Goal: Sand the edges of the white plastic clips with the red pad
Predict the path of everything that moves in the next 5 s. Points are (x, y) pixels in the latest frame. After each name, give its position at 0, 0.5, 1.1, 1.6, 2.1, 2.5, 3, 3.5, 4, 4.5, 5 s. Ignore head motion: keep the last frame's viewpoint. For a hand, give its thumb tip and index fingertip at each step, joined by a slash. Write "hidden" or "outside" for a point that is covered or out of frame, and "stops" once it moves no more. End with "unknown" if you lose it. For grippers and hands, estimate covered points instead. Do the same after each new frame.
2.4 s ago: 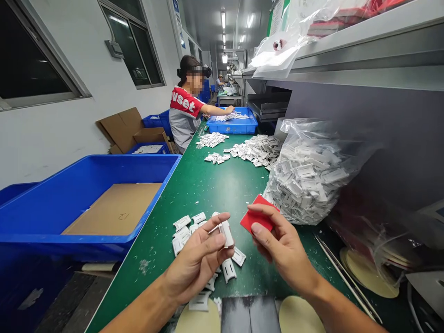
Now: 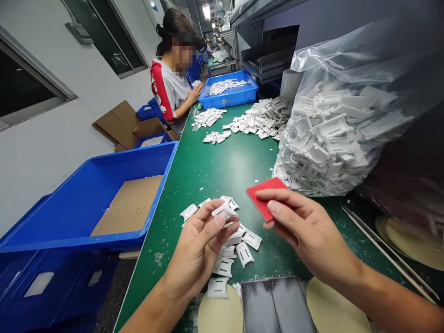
red sanding pad: (269, 199) (262, 207) (270, 190) (258, 192) (269, 187) (275, 178) outside (238, 261) (245, 262) hidden outside
white plastic clip: (224, 214) (228, 229) (229, 229) (319, 28) hidden hidden hidden hidden hidden hidden hidden
white plastic clip: hidden hidden hidden hidden hidden (227, 194) outside outside outside outside outside
left hand: (224, 214)/(220, 203) (226, 236)/(221, 240) (224, 239)/(220, 243) outside/(302, 5) (228, 197)/(227, 191) (233, 193)/(229, 191) outside/(211, 315) outside/(175, 310) outside unknown
right hand: (265, 208)/(253, 199) (260, 213)/(246, 200) (262, 197)/(252, 189) (259, 198)/(250, 181) (260, 200)/(255, 198) (272, 189)/(261, 170) outside/(236, 320) (240, 292)/(234, 257) (248, 284)/(235, 254) outside (319, 319)/(294, 296)

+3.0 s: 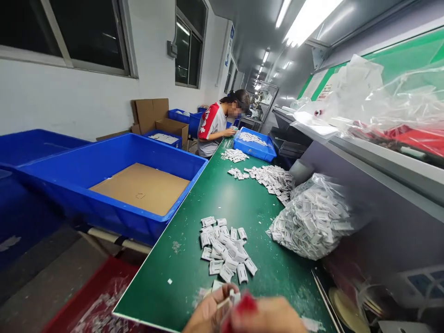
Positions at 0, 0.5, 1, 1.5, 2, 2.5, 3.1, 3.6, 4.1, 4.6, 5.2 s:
red sanding pad: (240, 313) (265, 262) (272, 262) (272, 329) (310, 310) outside (313, 304) (325, 330) (287, 313) outside outside
white plastic clip: (234, 297) (214, 291) (231, 305) (243, 322) outside outside outside outside outside outside outside
left hand: (227, 298)/(234, 293) (215, 291)/(213, 280) (238, 318)/(221, 299) outside/(243, 328) outside/(240, 325) outside outside outside outside outside outside
right hand: (261, 307)/(254, 297) (267, 277)/(259, 261) (275, 272)/(264, 258) (274, 299)/(257, 290) (309, 288)/(299, 281) outside/(294, 329) (309, 320)/(305, 303) outside/(310, 314) (286, 317)/(267, 294) outside/(286, 331) outside/(255, 327)

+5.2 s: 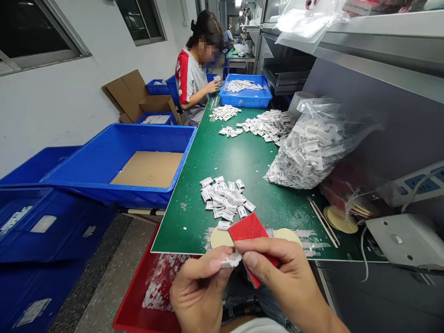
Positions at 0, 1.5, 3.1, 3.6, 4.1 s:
red sanding pad: (253, 247) (247, 281) (283, 302) (322, 228) (322, 231)
white plastic clip: (231, 260) (225, 251) (253, 264) (269, 189) hidden
left hand: (229, 273)/(215, 280) (223, 270)/(176, 259) (252, 258)/(252, 247) (274, 191)/(267, 179) (289, 100)/(288, 100)
right hand: (241, 249)/(231, 243) (240, 258)/(229, 243) (291, 301)/(272, 287) (334, 240)/(311, 210) (331, 231)/(320, 236)

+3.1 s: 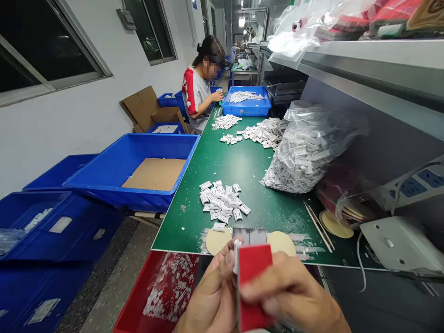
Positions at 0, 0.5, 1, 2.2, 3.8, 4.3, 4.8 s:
red sanding pad: (255, 286) (305, 227) (309, 232) (242, 256) (234, 227) (242, 273) (241, 245)
white plastic clip: (237, 256) (255, 189) hidden hidden hidden hidden hidden
white plastic clip: hidden hidden hidden (235, 253) hidden (226, 262) (225, 261)
left hand: (235, 249)/(238, 242) (258, 191)/(255, 181) (276, 110)/(276, 110) (231, 236)/(237, 237) unknown
right hand: (261, 283)/(249, 274) (313, 237)/(298, 211) (316, 231)/(308, 237) (248, 263)/(234, 242) (242, 247)/(230, 226) (255, 279)/(236, 242) (248, 241)/(233, 223)

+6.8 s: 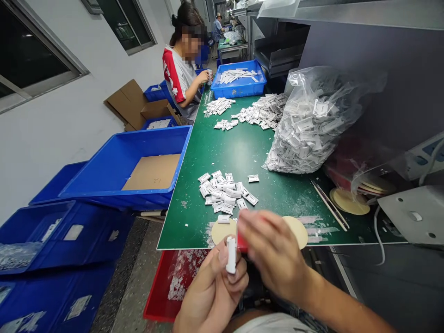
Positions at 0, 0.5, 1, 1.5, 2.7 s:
red sanding pad: (250, 233) (260, 274) (303, 227) (308, 225) (315, 229)
white plastic clip: (231, 254) (235, 252) (301, 76) (287, 188) (279, 187)
left hand: (227, 251)/(234, 246) (238, 254)/(216, 234) (304, 80)/(298, 74) (312, 127)/(317, 123) (282, 189)/(281, 182)
right hand: (255, 249)/(238, 232) (260, 271)/(245, 249) (306, 241)/(294, 221) (310, 236)/(298, 218) (317, 237)/(306, 220)

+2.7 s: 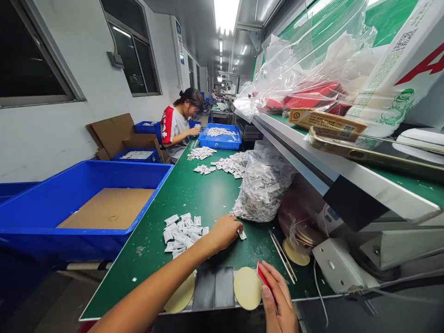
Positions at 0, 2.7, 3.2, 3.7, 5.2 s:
red sanding pad: (265, 279) (207, 263) (230, 274) (214, 266) (203, 318)
white plastic clip: hidden hidden (183, 285) hidden (183, 307)
right hand: (266, 288)/(259, 269) (212, 284)/(204, 259) (241, 273)/(223, 255) (222, 274)/(216, 256) (215, 328)/(197, 306)

